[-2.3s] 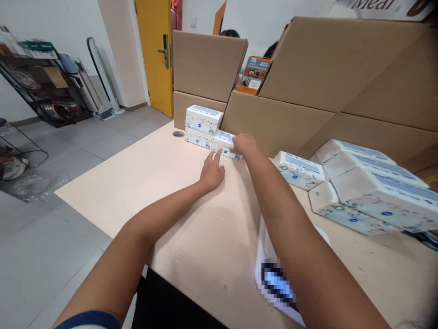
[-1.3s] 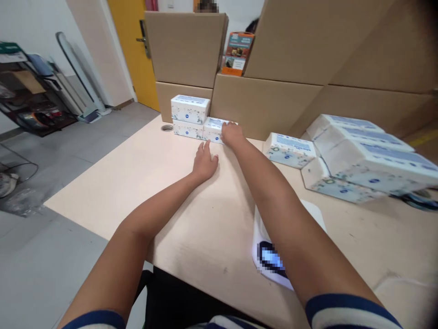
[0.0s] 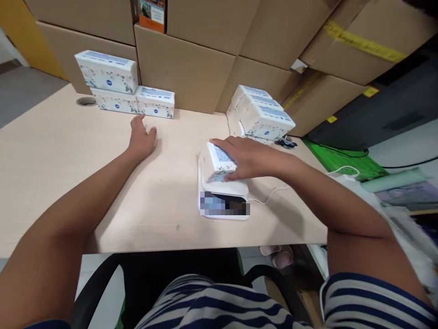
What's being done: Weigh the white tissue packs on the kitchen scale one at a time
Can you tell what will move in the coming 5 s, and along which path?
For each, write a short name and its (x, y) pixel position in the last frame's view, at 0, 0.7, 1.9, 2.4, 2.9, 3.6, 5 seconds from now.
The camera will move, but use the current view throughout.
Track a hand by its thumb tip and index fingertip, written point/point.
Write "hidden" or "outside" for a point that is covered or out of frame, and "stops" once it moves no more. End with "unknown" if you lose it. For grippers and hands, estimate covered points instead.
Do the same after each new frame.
white tissue pack: (219, 162) (246, 159) (246, 159) (246, 159) (246, 159) (247, 159) (228, 165)
left hand: (154, 132)/(145, 115) (164, 116)/(156, 115) (196, 179)/(206, 133) (214, 189)/(206, 136) (214, 190)/(209, 136) (216, 181)/(209, 136) (220, 193)/(204, 147)
right hand: (225, 181)/(207, 143) (275, 165)/(290, 138) (277, 174)/(259, 148) (278, 173)/(262, 147) (274, 172)/(261, 148) (272, 172)/(258, 151) (235, 178)/(232, 146)

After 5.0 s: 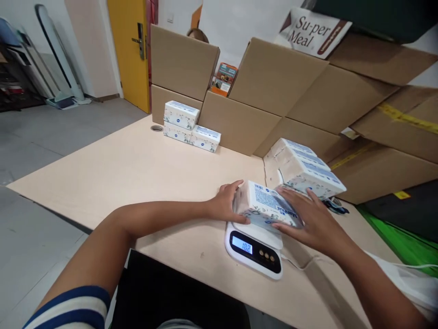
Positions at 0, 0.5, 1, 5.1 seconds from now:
white tissue pack: (267, 205) (221, 133) (207, 130) (244, 119)
white tissue pack: (315, 181) (315, 181) (315, 181) (322, 163)
left hand: (251, 230)/(241, 180) (204, 155)/(192, 137) (187, 158)/(184, 145) unknown
right hand: (269, 221)/(272, 188) (223, 148)/(223, 119) (205, 139)/(203, 122) (349, 182)/(344, 166)

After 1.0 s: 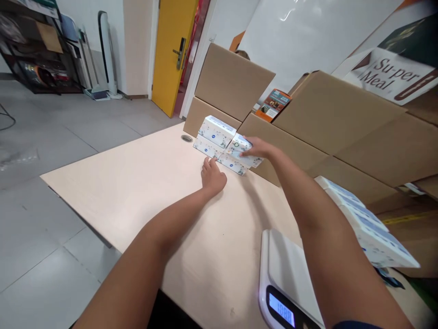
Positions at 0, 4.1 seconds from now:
white tissue pack: (245, 151) (310, 154)
white tissue pack: (385, 245) (396, 224)
right hand: (238, 158)/(238, 140) outside/(429, 236)

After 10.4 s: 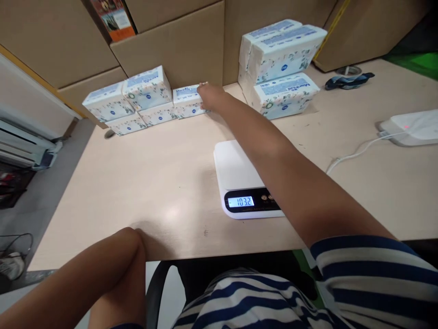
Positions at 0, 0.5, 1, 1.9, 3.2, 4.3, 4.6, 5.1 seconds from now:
white tissue pack: (286, 95) (286, 95) (286, 95) (239, 109) (251, 144) (249, 140) stops

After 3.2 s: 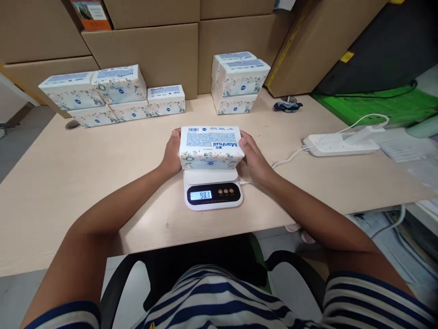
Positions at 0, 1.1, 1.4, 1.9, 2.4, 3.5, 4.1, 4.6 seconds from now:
white tissue pack: (211, 147) (213, 144) (213, 144) (213, 144) (213, 144) (212, 150) (206, 129) (163, 92)
right hand: (236, 135)/(231, 132) (265, 126)/(258, 111) (279, 122)/(274, 111) (277, 124)/(269, 111) (267, 130)/(265, 112) (237, 171)/(238, 122) (213, 151)/(228, 132) (177, 100)/(183, 78)

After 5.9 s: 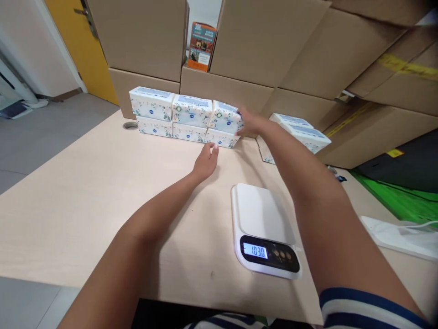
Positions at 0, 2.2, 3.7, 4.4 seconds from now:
white tissue pack: (306, 139) (319, 115) (268, 189) (275, 192)
left hand: (217, 144)/(216, 145) (342, 89)/(326, 108) (271, 201)/(268, 191) (260, 200)/(272, 190)

